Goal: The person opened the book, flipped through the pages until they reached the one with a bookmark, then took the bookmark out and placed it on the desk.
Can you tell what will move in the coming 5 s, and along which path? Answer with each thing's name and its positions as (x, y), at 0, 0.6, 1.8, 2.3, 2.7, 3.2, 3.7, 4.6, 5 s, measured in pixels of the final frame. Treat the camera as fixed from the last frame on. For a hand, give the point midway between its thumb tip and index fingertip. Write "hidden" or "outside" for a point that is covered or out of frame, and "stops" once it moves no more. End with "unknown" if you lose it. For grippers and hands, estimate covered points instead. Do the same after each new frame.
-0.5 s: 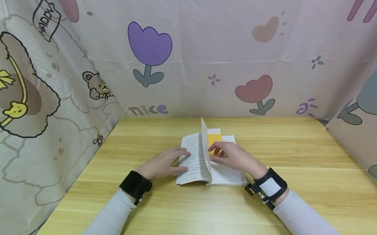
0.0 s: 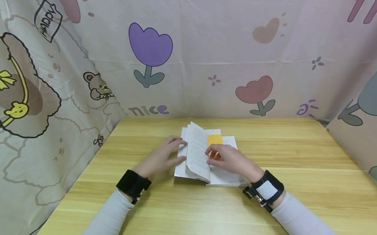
left hand: (182, 152) (181, 144) (188, 160) (188, 162) (188, 163) stops
right hand: (204, 161) (202, 162) (199, 165) (199, 165) (199, 165) (199, 166) (199, 166) (216, 143) (220, 139)

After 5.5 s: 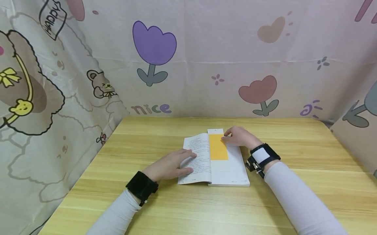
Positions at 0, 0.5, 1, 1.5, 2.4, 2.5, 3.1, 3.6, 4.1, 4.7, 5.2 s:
yellow and white bookmark: (219, 149) (218, 149) (217, 147) (218, 146) (230, 144) (232, 144) (245, 144) (255, 147) (261, 153) (264, 159) (265, 161)
right hand: (221, 139) (219, 137) (216, 136) (218, 135) (230, 132) (232, 132) (245, 132) (255, 135) (261, 142) (264, 151) (264, 153)

